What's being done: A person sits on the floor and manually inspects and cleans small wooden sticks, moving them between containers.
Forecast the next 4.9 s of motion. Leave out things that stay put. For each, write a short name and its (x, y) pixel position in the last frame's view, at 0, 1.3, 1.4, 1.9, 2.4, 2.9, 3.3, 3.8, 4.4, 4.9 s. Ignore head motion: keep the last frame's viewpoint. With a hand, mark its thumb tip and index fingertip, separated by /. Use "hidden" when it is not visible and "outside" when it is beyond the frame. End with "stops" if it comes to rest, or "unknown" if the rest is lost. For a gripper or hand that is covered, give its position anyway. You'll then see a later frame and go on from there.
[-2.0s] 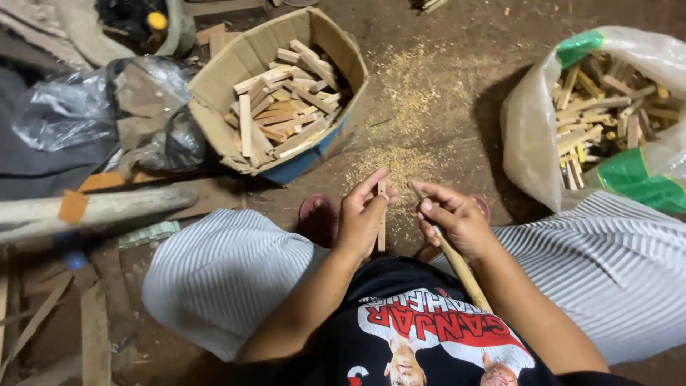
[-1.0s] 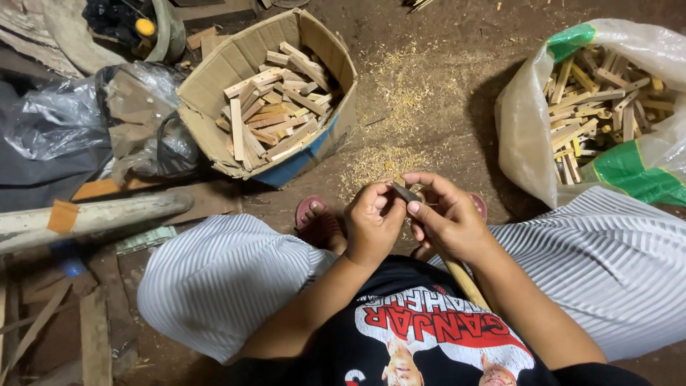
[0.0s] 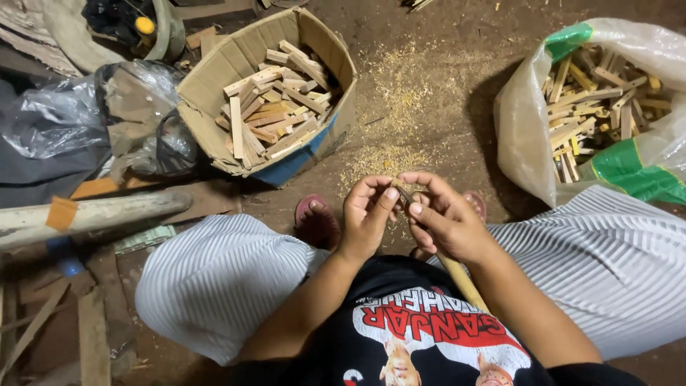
carving knife with long wooden handle: (446, 255) (443, 257) (445, 258) (446, 258) (460, 258) (464, 245) (475, 248) (464, 259) (461, 255) (454, 254)
small wooden stick: (390, 193) (390, 196) (391, 197) (393, 197) (395, 204) (406, 206) (416, 208) (401, 195) (400, 198) (404, 192)
left hand: (392, 191)/(392, 183) (392, 192)/(395, 188) (393, 194)/(397, 191) (386, 193)/(391, 189) (389, 194)/(402, 195) (361, 185)/(383, 200) (403, 201)/(416, 170) (411, 202)/(405, 186) (411, 197)/(401, 188) (410, 194)/(405, 183)
right hand: (412, 209)/(403, 176) (411, 214)/(401, 186) (413, 214)/(401, 186) (415, 215)/(403, 185) (428, 201)/(416, 179) (437, 190)/(428, 171) (439, 185)/(438, 174) (429, 203)/(422, 177) (428, 201)/(418, 180) (423, 209)/(416, 180)

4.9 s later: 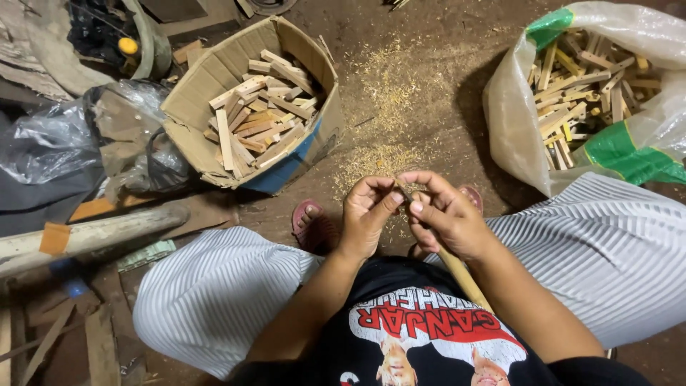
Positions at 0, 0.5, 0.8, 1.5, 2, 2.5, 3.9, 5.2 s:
carving knife with long wooden handle: (447, 252) (452, 256) (446, 254) (441, 261) (443, 261) (481, 251) (516, 250) (450, 266)
small wooden stick: (394, 192) (394, 193) (390, 194) (389, 201) (391, 200) (389, 210) hidden hidden
small wooden stick: hidden hidden hidden hidden hidden hidden (273, 99) (383, 202)
left hand: (400, 194)/(395, 183) (393, 191)/(397, 184) (389, 194)/(395, 190) (376, 186)/(393, 198) (374, 186)/(389, 198) (374, 193)/(393, 211) (276, 105)/(276, 101) (396, 206)/(389, 190)
right hand: (413, 208)/(405, 180) (422, 206)/(413, 177) (412, 206)/(400, 182) (407, 219)/(393, 191) (410, 220)/(398, 190) (453, 189)/(445, 164) (463, 192)/(457, 157) (412, 217)/(404, 189)

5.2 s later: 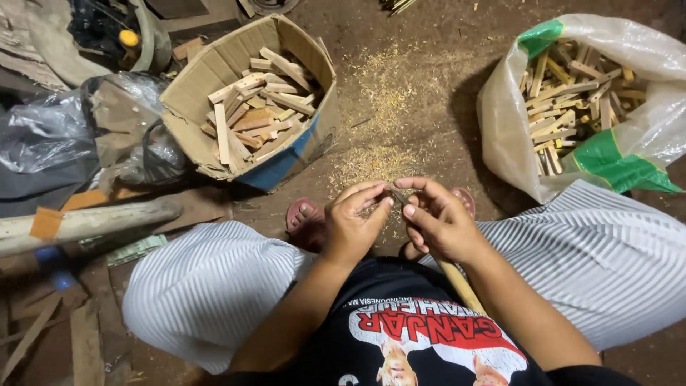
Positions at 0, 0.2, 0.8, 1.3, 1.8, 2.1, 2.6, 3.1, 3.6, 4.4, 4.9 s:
carving knife with long wooden handle: (443, 261) (441, 260) (451, 258) (439, 259) (451, 253) (441, 260) (442, 259) (441, 261) (445, 261) (465, 258) (446, 265)
small wooden stick: (378, 196) (379, 199) (385, 193) (386, 200) (395, 203) (391, 200) (389, 201) (388, 200) (364, 213) (395, 204) (397, 201)
left hand: (391, 200)/(385, 184) (389, 199)/(388, 186) (384, 195)/(389, 180) (387, 201)/(384, 194) (395, 205)/(400, 197) (384, 197)/(389, 191) (388, 201)/(388, 197) (378, 198)/(390, 197) (328, 181)/(354, 198) (403, 208)/(406, 188) (397, 205)/(401, 190)
right hand: (406, 211)/(399, 184) (404, 212)/(396, 185) (420, 207)/(411, 181) (406, 218)/(397, 191) (424, 201)/(416, 180) (407, 217)/(398, 188) (409, 213)/(397, 191) (407, 217)/(395, 188) (409, 203)/(396, 190) (437, 202)/(429, 179) (411, 217)/(406, 188)

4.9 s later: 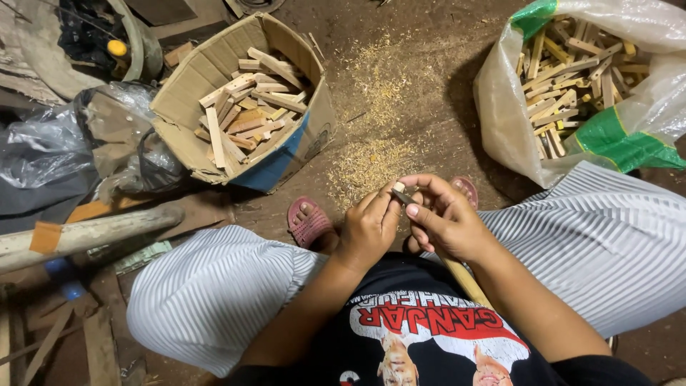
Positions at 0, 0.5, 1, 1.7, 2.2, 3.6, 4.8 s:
carving knife with long wooden handle: (446, 256) (460, 247) (443, 255) (439, 253) (452, 249) (538, 230) (481, 234)
small wooden stick: (393, 194) (386, 192) (389, 194) (384, 193) (393, 203) (492, 111) hidden
left hand: (394, 199)/(397, 183) (383, 192)/(396, 183) (390, 195)/(391, 192) (382, 191)/(391, 185) (394, 200)/(396, 197) (467, 122)/(460, 101) (239, 85)/(236, 82)
right hand: (408, 210)/(401, 181) (428, 194)/(418, 167) (408, 212)/(397, 184) (405, 211)/(397, 182) (415, 193)/(404, 174) (511, 146)/(524, 132) (463, 169)/(449, 148)

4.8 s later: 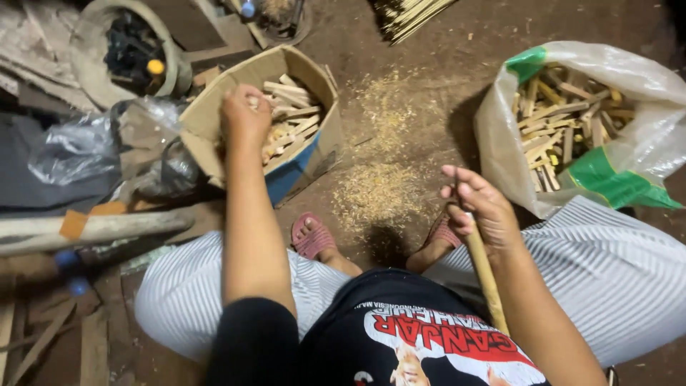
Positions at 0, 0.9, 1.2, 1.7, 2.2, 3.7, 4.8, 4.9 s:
carving knife with long wooden handle: (477, 249) (440, 271) (437, 273) (463, 258) (436, 269) stops
small wooden stick: (255, 103) (381, 206) (382, 209) (378, 205) (385, 209) stops
left hand: (261, 101)/(259, 98) (389, 210)/(387, 188) (387, 215)/(388, 196) (387, 208)/(388, 191) (389, 210)/(384, 206) (383, 209)/(388, 208) (383, 206)/(389, 213) (381, 208)/(388, 214)
right hand: (461, 187)/(449, 168) (404, 225)/(396, 194) (400, 226)/(393, 198) (436, 200)/(428, 178) (401, 225)/(392, 199) stops

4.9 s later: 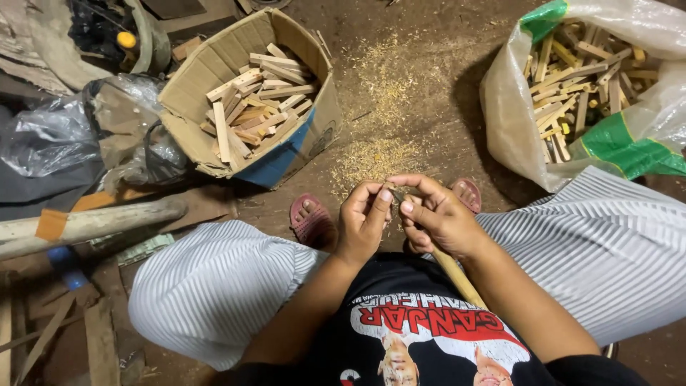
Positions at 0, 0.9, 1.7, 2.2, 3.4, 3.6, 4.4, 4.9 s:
carving knife with long wooden handle: (441, 253) (471, 239) (456, 247) (444, 256) (455, 252) (445, 250) (446, 257) (459, 250)
small wooden stick: (386, 193) (394, 199) (404, 212) (392, 196) (390, 195) (386, 191) (388, 195) (390, 198)
left hand: (383, 190)/(390, 196) (386, 197)/(372, 171) (415, 216)/(419, 204) (391, 205)/(392, 206) (389, 189)/(394, 173) (391, 190)/(390, 173) (384, 193)/(387, 188) (391, 201)/(393, 195)
right hand: (404, 207)/(392, 182) (436, 181)/(428, 166) (413, 186)/(410, 166) (405, 209)/(399, 181) (418, 196)/(412, 166) (412, 202)/(404, 172) (409, 209)/(401, 177) (427, 194)/(413, 173)

